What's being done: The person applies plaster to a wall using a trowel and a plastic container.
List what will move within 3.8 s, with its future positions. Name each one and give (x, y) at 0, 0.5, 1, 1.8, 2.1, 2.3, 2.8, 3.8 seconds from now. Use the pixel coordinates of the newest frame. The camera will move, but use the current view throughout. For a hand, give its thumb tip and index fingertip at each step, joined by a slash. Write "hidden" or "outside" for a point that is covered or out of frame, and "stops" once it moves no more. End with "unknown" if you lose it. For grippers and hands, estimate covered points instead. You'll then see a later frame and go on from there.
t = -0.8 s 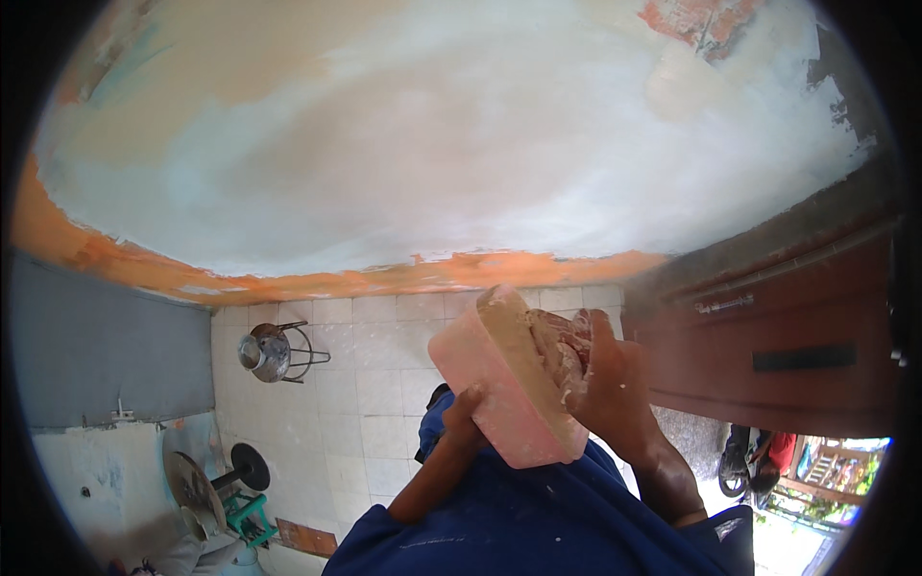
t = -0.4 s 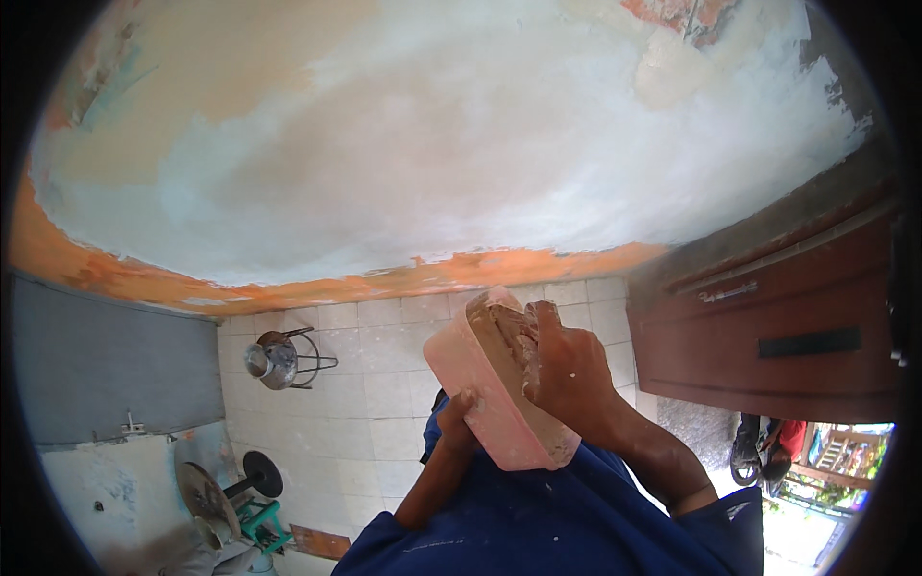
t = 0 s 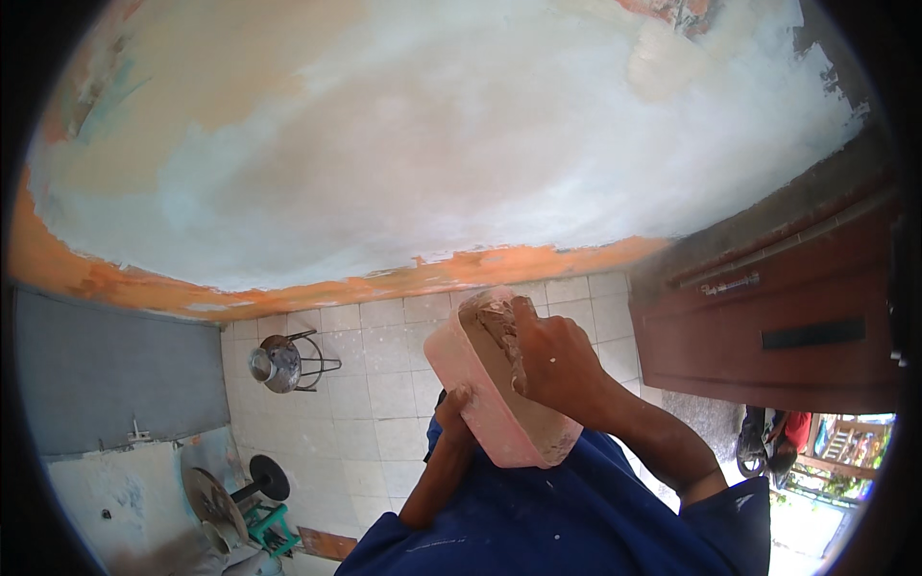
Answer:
pink plastic plaster container: (501, 380) (490, 366) (489, 352) (486, 360) (487, 349) (493, 347) (529, 313) (606, 266)
plaster-covered red scraper trowel: (501, 328) (543, 339) (545, 348) (550, 369) (563, 345) (576, 340) (625, 303) (681, 251)
left hand: (460, 390)/(487, 343) (410, 363)/(453, 321) (407, 353)/(442, 316) (417, 353)/(445, 327) (419, 346)/(450, 314) (423, 338)/(457, 305) (466, 299)/(500, 272) (559, 240)/(583, 222)
right hand: (518, 372)/(518, 314) (552, 363)/(555, 318) (557, 366)/(567, 340) (558, 370)/(566, 358) (575, 360)/(585, 345) (587, 349)/(595, 336) (631, 326)/(622, 305) (685, 274)/(676, 253)

